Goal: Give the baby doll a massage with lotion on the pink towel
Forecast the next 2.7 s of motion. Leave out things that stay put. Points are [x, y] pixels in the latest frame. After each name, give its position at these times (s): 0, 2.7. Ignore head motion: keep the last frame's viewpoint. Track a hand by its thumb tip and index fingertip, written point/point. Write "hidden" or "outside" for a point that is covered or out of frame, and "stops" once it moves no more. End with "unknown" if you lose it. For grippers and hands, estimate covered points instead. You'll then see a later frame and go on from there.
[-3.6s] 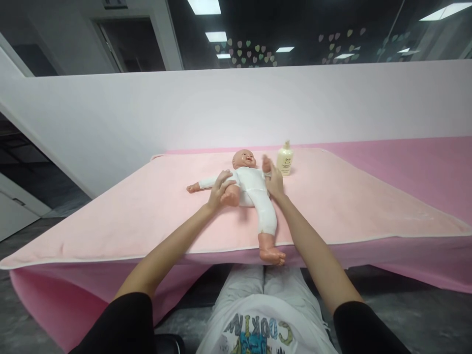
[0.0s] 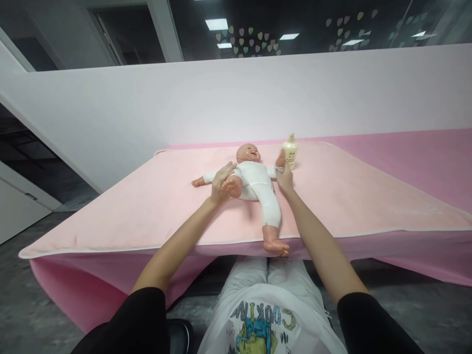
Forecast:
right hand: [278, 171]/[279, 162] [280, 170]/[289, 165]

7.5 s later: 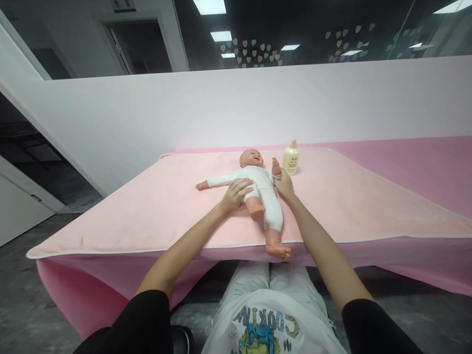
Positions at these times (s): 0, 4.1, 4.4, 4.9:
left hand: [249, 205]/[253, 190] [220, 173]/[209, 174] [228, 175]/[217, 164] [230, 181]/[236, 169]
right hand: [274, 176]/[275, 169] [275, 235]/[291, 212] [280, 229]/[291, 211] [249, 181]/[247, 172]

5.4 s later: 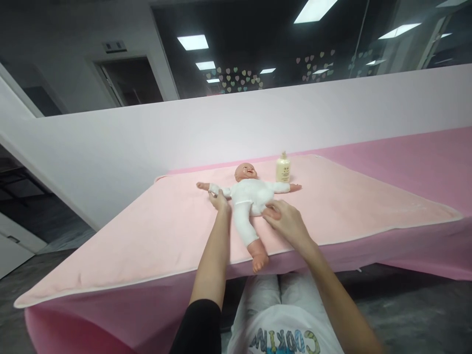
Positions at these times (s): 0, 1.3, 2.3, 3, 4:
right hand: [266, 212]/[264, 208] [264, 195]/[264, 191] [262, 191]/[260, 192] [288, 233]/[284, 233] [260, 205]/[258, 205]

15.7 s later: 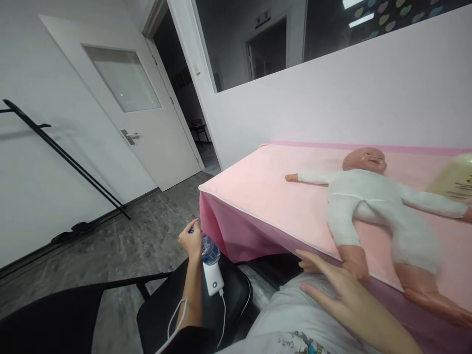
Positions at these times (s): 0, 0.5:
clear water bottle with blue cap: [208, 249] [182, 279]
left hand: [196, 223]/[197, 220] [166, 258]/[164, 255]
right hand: [304, 287]/[297, 254] [309, 298]/[297, 262]

